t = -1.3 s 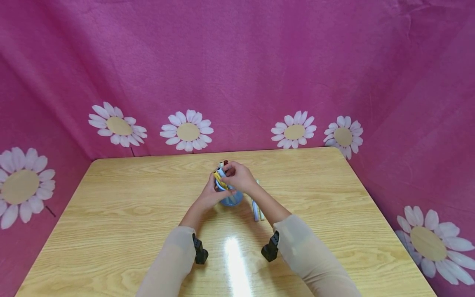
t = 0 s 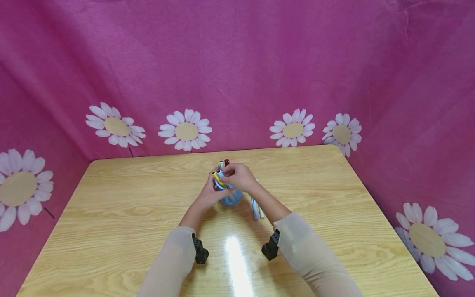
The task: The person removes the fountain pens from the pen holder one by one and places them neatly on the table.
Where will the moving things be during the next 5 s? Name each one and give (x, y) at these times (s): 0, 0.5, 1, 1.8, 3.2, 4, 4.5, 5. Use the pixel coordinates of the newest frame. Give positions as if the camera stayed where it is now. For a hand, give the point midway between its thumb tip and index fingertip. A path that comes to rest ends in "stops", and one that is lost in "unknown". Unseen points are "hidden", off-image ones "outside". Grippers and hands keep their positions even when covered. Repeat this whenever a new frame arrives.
light blue fountain pen: (226, 182) (226, 182) (229, 179) (232, 170) (240, 162) (251, 169) (257, 173) (262, 178)
right hand: (225, 175) (226, 175) (227, 169) (232, 156) (240, 143) (251, 149) (256, 154) (262, 158)

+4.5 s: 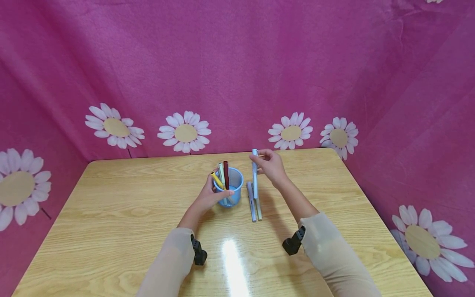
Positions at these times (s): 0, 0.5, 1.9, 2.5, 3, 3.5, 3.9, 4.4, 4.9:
light blue fountain pen: (255, 175) (261, 180) (268, 193) (267, 196) (266, 197) (264, 199) stops
right hand: (254, 156) (260, 160) (267, 174) (267, 177) (266, 179) (264, 181) stops

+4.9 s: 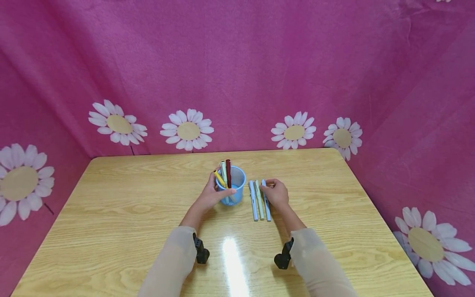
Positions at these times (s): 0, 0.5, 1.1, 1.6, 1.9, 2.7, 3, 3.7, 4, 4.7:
right hand: (265, 183) (265, 182) (265, 182) (265, 182) (264, 182) (265, 181) (266, 178) (258, 167) (251, 166) (238, 167)

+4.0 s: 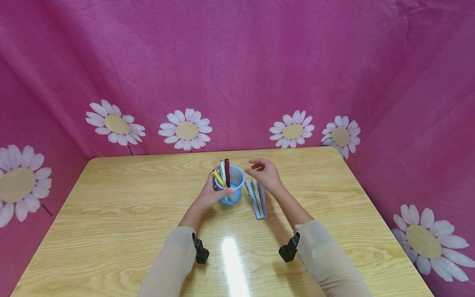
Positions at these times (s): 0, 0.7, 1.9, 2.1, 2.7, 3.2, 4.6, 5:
yellow fountain pen: (222, 182) (222, 182) (221, 182) (221, 182) (222, 182) (223, 181) (235, 167) (239, 160)
right hand: (250, 166) (237, 167) (220, 174) (219, 174) (219, 175) (221, 173) (240, 151) (246, 144)

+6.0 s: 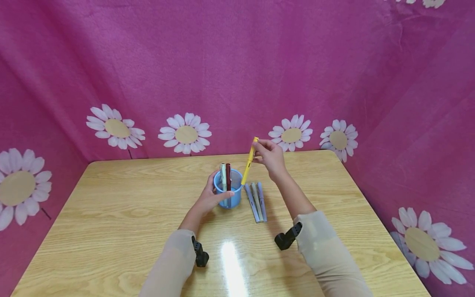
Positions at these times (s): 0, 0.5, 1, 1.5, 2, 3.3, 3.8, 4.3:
yellow fountain pen: (249, 162) (253, 165) (259, 168) (264, 172) (270, 177) (278, 194) (277, 197) (275, 198)
right hand: (256, 144) (260, 147) (264, 150) (269, 154) (274, 159) (282, 174) (280, 177) (276, 179)

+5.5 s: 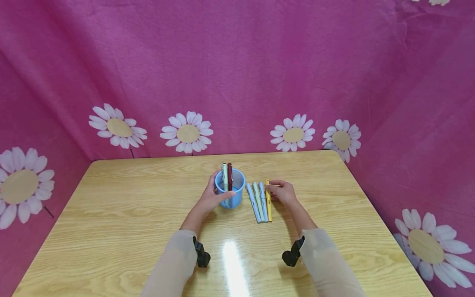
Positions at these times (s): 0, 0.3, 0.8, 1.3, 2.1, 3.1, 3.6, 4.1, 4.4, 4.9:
yellow fountain pen: (269, 201) (269, 202) (269, 202) (269, 203) (269, 204) (270, 213) stops
right hand: (269, 183) (268, 183) (267, 184) (267, 185) (268, 184) (260, 169) (248, 165) (239, 164) (236, 166) (233, 167)

